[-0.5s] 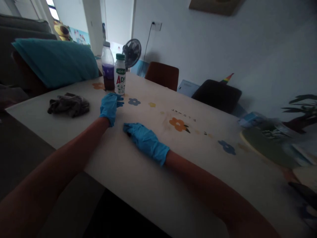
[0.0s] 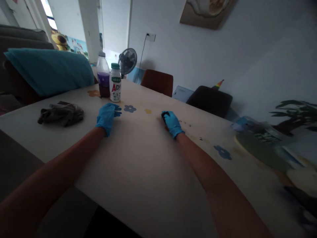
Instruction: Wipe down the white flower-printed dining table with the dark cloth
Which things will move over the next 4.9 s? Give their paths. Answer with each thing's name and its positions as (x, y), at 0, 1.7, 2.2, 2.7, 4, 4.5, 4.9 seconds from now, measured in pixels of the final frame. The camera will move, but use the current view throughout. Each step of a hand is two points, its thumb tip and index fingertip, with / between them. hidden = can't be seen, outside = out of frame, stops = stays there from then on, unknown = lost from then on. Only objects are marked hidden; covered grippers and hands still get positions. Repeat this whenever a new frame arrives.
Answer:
small black wiping cloth: (165, 116) (182, 143) (190, 150) (180, 143) hidden (167, 126) (163, 135)
left hand: (115, 107)/(117, 107) (117, 111)/(121, 111) (116, 111)/(121, 110) (117, 111)/(122, 110) stops
right hand: (165, 114)/(162, 112) (181, 140)/(180, 144) (186, 129)/(186, 141) (178, 122)/(181, 132) (148, 116)/(149, 121) (159, 107)/(162, 120) unknown

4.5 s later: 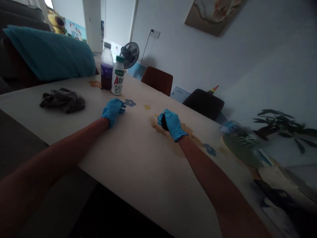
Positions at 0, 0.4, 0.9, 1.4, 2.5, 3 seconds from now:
small black wiping cloth: (164, 122) (160, 130) (153, 142) (105, 142) (152, 161) (102, 127)
left hand: (121, 104)/(123, 104) (121, 104)/(123, 104) (120, 104)/(123, 104) (116, 100)/(119, 99) (114, 96)/(118, 95) (105, 89)/(107, 85)

